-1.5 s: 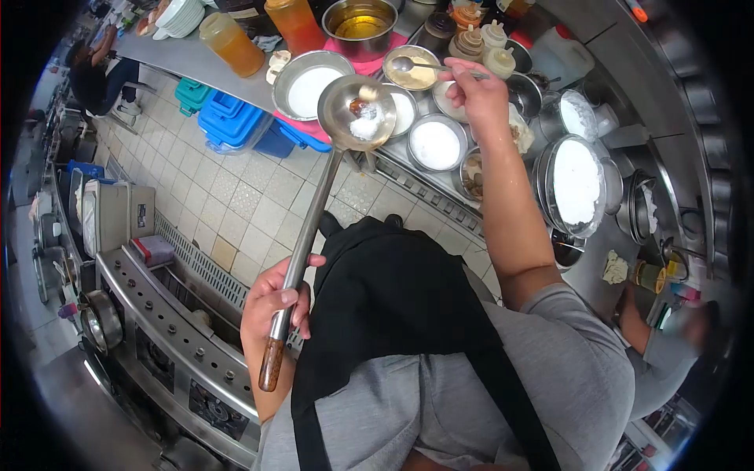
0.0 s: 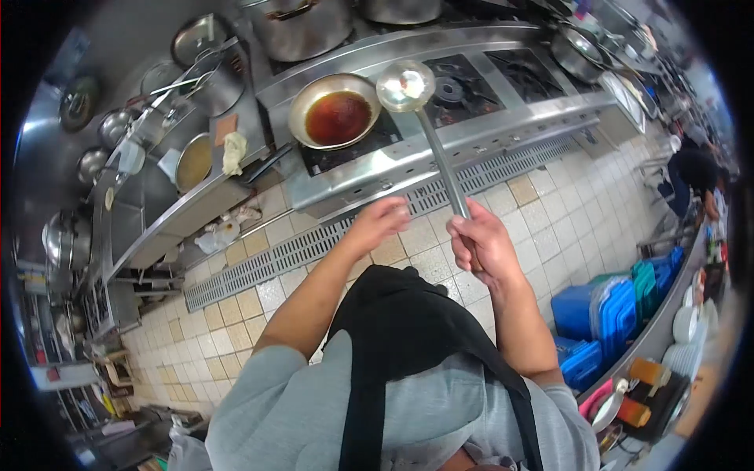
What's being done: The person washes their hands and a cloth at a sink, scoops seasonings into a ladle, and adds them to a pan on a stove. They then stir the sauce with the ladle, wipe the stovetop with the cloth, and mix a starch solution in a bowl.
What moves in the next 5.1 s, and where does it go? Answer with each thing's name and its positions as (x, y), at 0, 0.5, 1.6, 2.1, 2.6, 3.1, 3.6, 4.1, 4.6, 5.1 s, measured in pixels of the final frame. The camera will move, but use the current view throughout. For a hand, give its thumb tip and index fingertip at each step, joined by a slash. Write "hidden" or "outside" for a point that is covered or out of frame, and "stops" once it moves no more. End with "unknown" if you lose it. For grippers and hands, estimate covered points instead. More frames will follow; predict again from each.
long steel ladle with wooden grip: (435, 147) (350, 148) (303, 147) (333, 134) (283, 149) (299, 139) (271, 136) (282, 133) (289, 133) (282, 141)
left hand: (403, 212)/(405, 204) (328, 390)/(327, 386) (247, 326)/(251, 325) (232, 227)/(227, 218) (250, 158)/(241, 141) unknown
right hand: (459, 218)/(451, 200) (370, 165)/(376, 169) (327, 180)/(333, 178) (327, 199)/(345, 170) (270, 198)/(291, 187) (274, 198)/(304, 179) (263, 176)/(277, 166) (282, 173)/(290, 165) (275, 179)/(297, 166) (275, 181)/(291, 171)

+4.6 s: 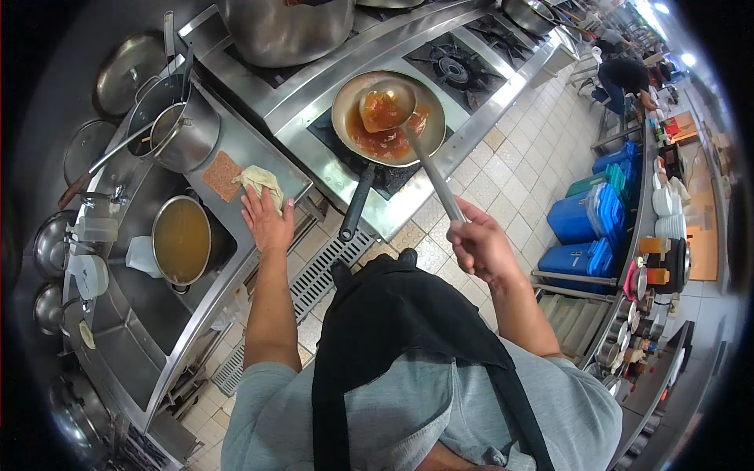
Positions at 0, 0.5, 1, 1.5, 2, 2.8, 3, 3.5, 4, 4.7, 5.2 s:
long steel ladle with wooden grip: (426, 162) (418, 174) (432, 167) (435, 166) (445, 160) (467, 157) (466, 151) (423, 180) (464, 163) (430, 171) (418, 172)
pale yellow cloth: (262, 184) (262, 184) (262, 184) (262, 184) (262, 184) (262, 184) (262, 184) (262, 184) (262, 184) (271, 164) (320, 106)
right hand: (457, 224)/(449, 199) (454, 227)/(443, 207) (471, 223)/(457, 207) (468, 223)/(457, 209) (452, 230)/(465, 196) (482, 245)/(487, 209) (474, 241)/(486, 203) (466, 226)/(450, 210) (476, 248)/(484, 210) (449, 241)/(456, 212) (448, 253)/(451, 225)

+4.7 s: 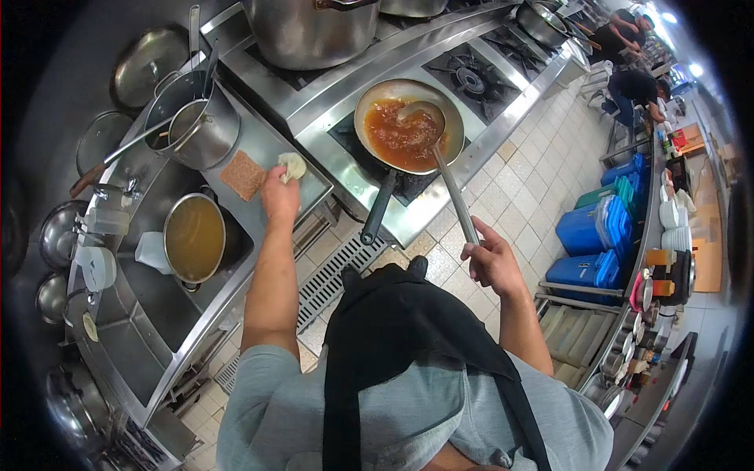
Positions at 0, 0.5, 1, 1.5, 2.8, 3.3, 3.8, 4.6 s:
pale yellow cloth: (291, 166) (345, 106) (337, 137) (433, 229) (506, 127) (491, 85) (486, 126) (564, 72)
left hand: (292, 180)/(284, 171) (333, 123)/(336, 117) (326, 153)/(324, 153) (413, 245)/(414, 233) (504, 154)/(504, 140) (490, 103)/(490, 89) (500, 148)/(494, 131) (563, 75)/(563, 71)
right hand: (469, 248)/(474, 220) (468, 259)/(470, 232) (496, 264)/(498, 246) (513, 270)/(513, 254) (585, 251)/(584, 249) (567, 278)/(564, 276) (596, 187)/(593, 188) (579, 187)/(576, 183)

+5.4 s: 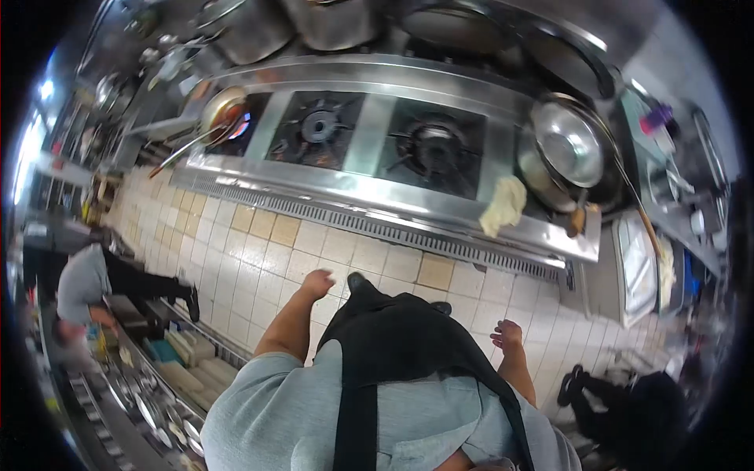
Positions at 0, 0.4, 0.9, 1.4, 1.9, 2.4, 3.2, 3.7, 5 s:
left hand: (334, 285)/(331, 277) (275, 314)/(275, 313) (262, 331)/(264, 333) (248, 321)/(248, 320) (224, 337)/(225, 336) (175, 272)/(179, 272) (159, 225)/(164, 224) (178, 259)/(180, 257) (177, 178)/(182, 183)
right hand: (498, 323)/(500, 320) (444, 299)/(445, 302) (338, 221)/(340, 225) (191, 189)/(196, 188) (169, 155)/(167, 163) (174, 160)/(174, 161) (168, 172)/(171, 169) (168, 165)/(169, 165) (154, 173)/(164, 162)

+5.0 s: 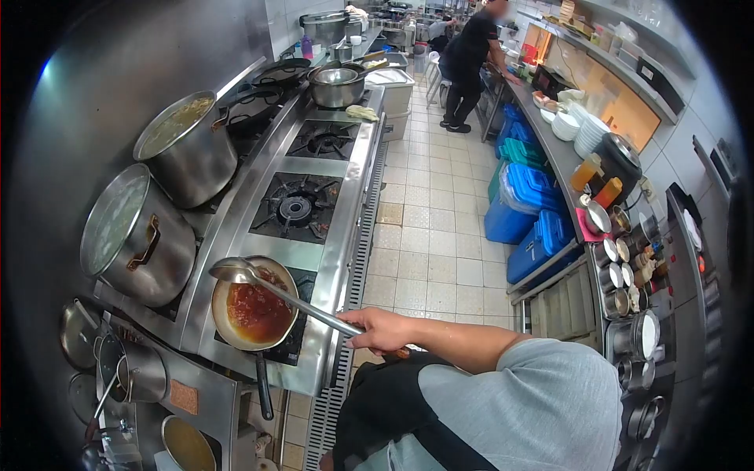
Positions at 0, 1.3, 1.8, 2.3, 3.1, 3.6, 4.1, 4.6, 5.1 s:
long steel ladle with wooden grip: (300, 305) (314, 292) (296, 315) (301, 308) (299, 310) (339, 299) (465, 323) (531, 358) (539, 374)
left hand: (328, 450)/(332, 451) (348, 448)/(348, 446) (354, 455)/(357, 454) (352, 458)/(353, 457) (347, 459)/(351, 461) (345, 463)/(346, 462) (340, 441)/(339, 438) (400, 400)/(400, 400) (399, 353)/(397, 357)
right hand: (350, 346)/(331, 326) (355, 320)/(338, 299) (333, 335)/(324, 323) (343, 342)/(326, 319) (349, 347)/(330, 318) (376, 350)/(366, 317) (479, 350)/(477, 329) (530, 378)/(528, 369) (529, 390)/(534, 393)

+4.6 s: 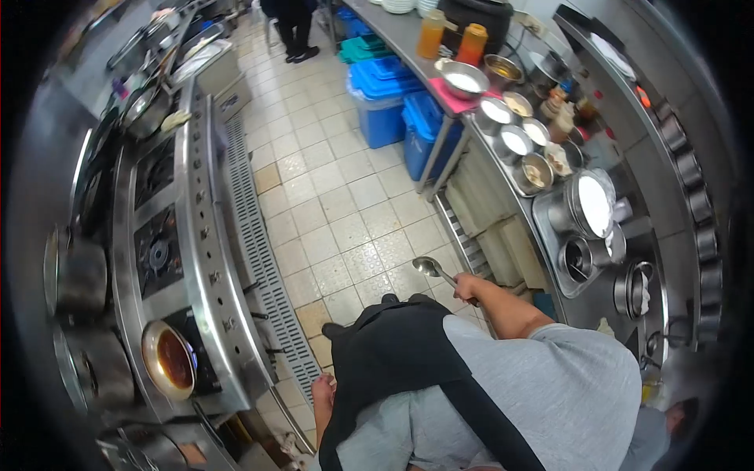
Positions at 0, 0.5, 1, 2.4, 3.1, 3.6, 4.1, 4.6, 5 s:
long steel ladle with wooden grip: (445, 277) (466, 291) (468, 275) hidden (425, 226) (405, 250) (390, 306) (351, 333) (356, 358)
steel bowl of white starch solution: (463, 79) (463, 79) (463, 79) (396, 101) (244, 284) (287, 425) outside (216, 466) (197, 455)
left hand: (327, 374)/(329, 373) (308, 327)/(309, 331) (349, 165)/(348, 167) (377, 117)/(376, 118) (258, 310)/(259, 310) (310, 434)/(310, 434) outside outside (214, 467)/(215, 465)
right hand: (456, 298)/(452, 286) (468, 305)/(474, 308) (465, 293)/(468, 296) (484, 284)/(482, 287) (456, 229)/(454, 229) (434, 248)/(436, 248) (416, 305)/(418, 304) (368, 334)/(371, 332) (369, 376)/(371, 359)

